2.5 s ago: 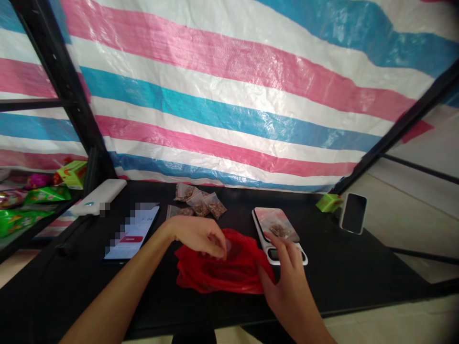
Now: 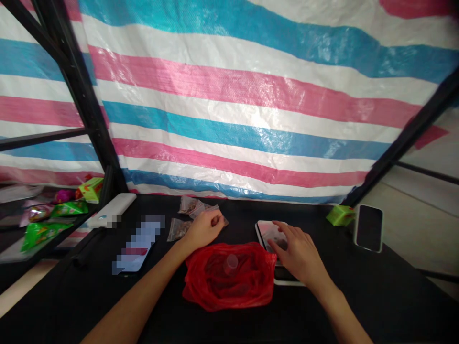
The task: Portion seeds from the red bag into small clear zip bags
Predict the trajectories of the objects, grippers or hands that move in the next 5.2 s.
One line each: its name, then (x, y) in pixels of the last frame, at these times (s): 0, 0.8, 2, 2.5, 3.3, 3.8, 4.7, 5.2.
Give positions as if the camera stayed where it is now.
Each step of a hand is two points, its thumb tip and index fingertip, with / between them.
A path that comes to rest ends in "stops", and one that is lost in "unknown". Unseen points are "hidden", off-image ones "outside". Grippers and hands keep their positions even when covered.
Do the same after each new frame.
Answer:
small clear plastic cup: (231, 264) (231, 264) (242, 221) (246, 227) hidden hidden hidden (245, 225)
small clear zip bag: (277, 241) (229, 218) (225, 216) (231, 217) (237, 232) (238, 244) (240, 236) (253, 208)
left hand: (223, 219)/(220, 228) (230, 215)/(226, 220) (224, 208)/(222, 214) (226, 216)/(225, 218) (229, 243)/(234, 231) (234, 273)/(245, 242) (241, 256)/(243, 253) (218, 218)/(215, 207)
right hand: (275, 240)/(275, 224) (233, 226)/(231, 204) (241, 229)/(237, 219) (247, 231)/(240, 222) (244, 233)/(234, 215) (240, 248)/(230, 227) (241, 224)/(237, 219) (263, 202)/(262, 201)

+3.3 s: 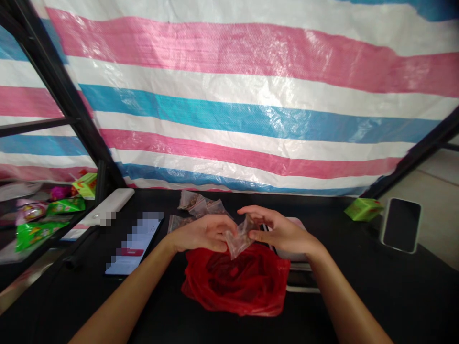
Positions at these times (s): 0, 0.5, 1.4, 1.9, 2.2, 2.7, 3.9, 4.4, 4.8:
small clear zip bag: (240, 237) (240, 251) (243, 242) (259, 204) (261, 209) stops
small clear zip bag: (217, 208) (217, 208) (217, 208) (217, 208) (217, 208) (229, 202) (233, 228) (232, 220) (242, 223)
left hand: (231, 249)/(237, 232) (236, 283)/(250, 243) (245, 263)/(247, 258) (220, 213)/(216, 201) (215, 211)/(218, 206) (223, 211)/(229, 203) (234, 218)/(228, 228) (224, 216)/(222, 221) (228, 221)/(226, 230)
right hand: (248, 235)/(237, 212) (244, 253)/(232, 227) (245, 224)/(241, 218) (271, 195)/(270, 194) (272, 195)/(269, 191) (248, 208)/(241, 206) (234, 224)/(232, 233) (241, 215)/(244, 224) (249, 213)/(242, 202)

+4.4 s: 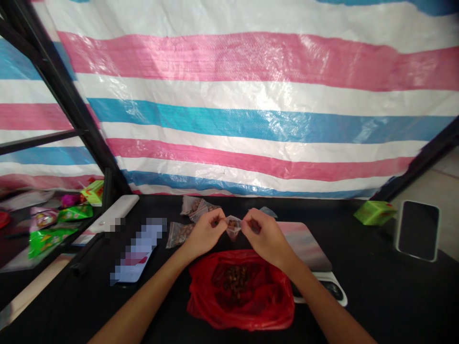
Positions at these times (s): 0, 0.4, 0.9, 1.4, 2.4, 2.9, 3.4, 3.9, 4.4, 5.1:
small clear zip bag: (233, 226) (242, 230) (246, 258) (248, 264) (263, 212) (262, 213) stops
small clear zip bag: (201, 212) (201, 212) (201, 212) (201, 212) (207, 225) (231, 226) (233, 234) (234, 234) (234, 241) (242, 235)
left hand: (226, 221)/(224, 228) (229, 227)/(227, 237) (241, 284)/(247, 272) (243, 295)/(251, 275) (202, 211)/(201, 212) (234, 217)/(228, 215) (237, 225)/(234, 225) (237, 225)/(234, 232) (234, 232)/(229, 238) (221, 218)/(227, 228)
right hand: (243, 220)/(247, 230) (250, 219)/(244, 207) (244, 263)/(239, 248) (243, 257)/(241, 249) (275, 202)/(278, 196) (240, 222)/(235, 218) (233, 233)/(234, 226) (237, 231)/(236, 228) (237, 236)/(234, 233) (247, 223)/(241, 210)

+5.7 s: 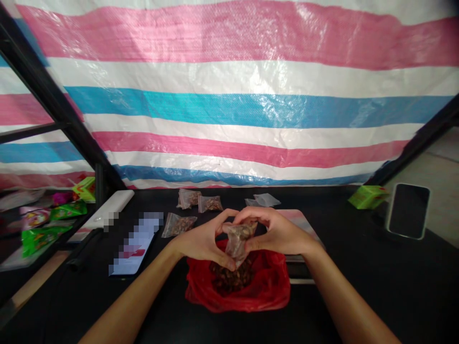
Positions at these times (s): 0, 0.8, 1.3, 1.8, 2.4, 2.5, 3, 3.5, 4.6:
small clear zip bag: (238, 240) (242, 247) (242, 222) (256, 198) (245, 201) (244, 202) (242, 202) stops
small clear zip bag: (210, 204) (210, 204) (210, 204) (210, 204) (214, 198) (212, 194) (231, 198) (231, 208) (234, 226)
left hand: (234, 278)/(245, 223) (245, 272)/(244, 254) (240, 232)/(242, 224) (209, 204)/(207, 198) (208, 199)/(208, 204) (207, 194)/(207, 200) (226, 202)/(231, 209) (232, 211)/(229, 224) (227, 229)/(222, 232)
right hand: (242, 251)/(233, 227) (242, 231)/(241, 224) (245, 205)/(245, 201) (269, 191)/(265, 188) (259, 199)/(255, 197) (259, 196)/(254, 193) (231, 222)/(230, 220) (232, 215)/(230, 216) (236, 226)/(231, 216)

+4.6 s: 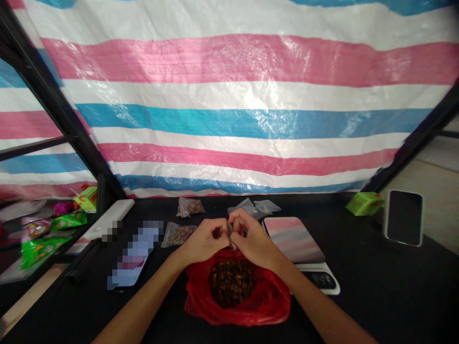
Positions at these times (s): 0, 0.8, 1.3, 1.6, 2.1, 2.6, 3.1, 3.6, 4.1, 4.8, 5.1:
small clear zip bag: (232, 234) (241, 238) (248, 253) (250, 254) (250, 248) (258, 200) (258, 203) (253, 199) stops
small clear zip bag: (191, 206) (191, 206) (191, 206) (191, 206) (191, 206) (191, 206) (191, 206) (204, 204) (236, 225) (235, 233) (236, 236)
left hand: (226, 238)/(222, 242) (224, 225)/(223, 242) (247, 279)/(254, 247) (251, 278)/(259, 256) (254, 269)/(255, 263) (203, 205)/(203, 200) (191, 213)/(187, 203) (207, 210)/(210, 201) (230, 234)/(242, 224) (233, 235)/(230, 234) (237, 234)/(234, 248)
right hand: (235, 235)/(230, 225) (248, 229)/(242, 224) (253, 247)/(245, 239) (254, 247)/(246, 240) (252, 230)/(251, 226) (269, 193)/(274, 192) (273, 201)/(273, 195) (263, 200)/(258, 198) (237, 221)/(237, 231) (235, 229)/(235, 237) (236, 231)/(237, 239)

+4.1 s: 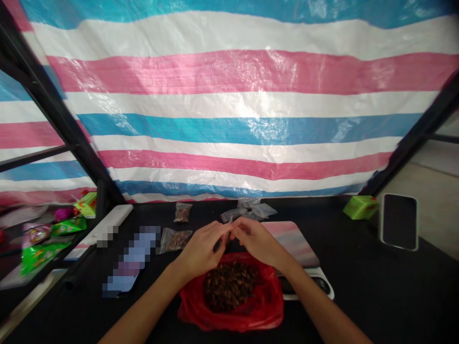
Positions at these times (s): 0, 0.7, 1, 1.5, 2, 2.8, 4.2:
small clear zip bag: (229, 229) (228, 238) (229, 240) (227, 239) (230, 232) (223, 245) (225, 266)
left hand: (225, 239)/(237, 229) (227, 240)/(224, 239) (231, 239)/(228, 253) (220, 238)/(215, 244) (219, 227)/(215, 239) (217, 226)/(223, 240) (227, 303)/(239, 270)
right hand: (231, 226)/(231, 236) (229, 233)/(229, 241) (230, 236)/(231, 243) (233, 243)/(241, 245) (238, 215)/(232, 214) (236, 238)/(228, 223) (230, 258)/(232, 255)

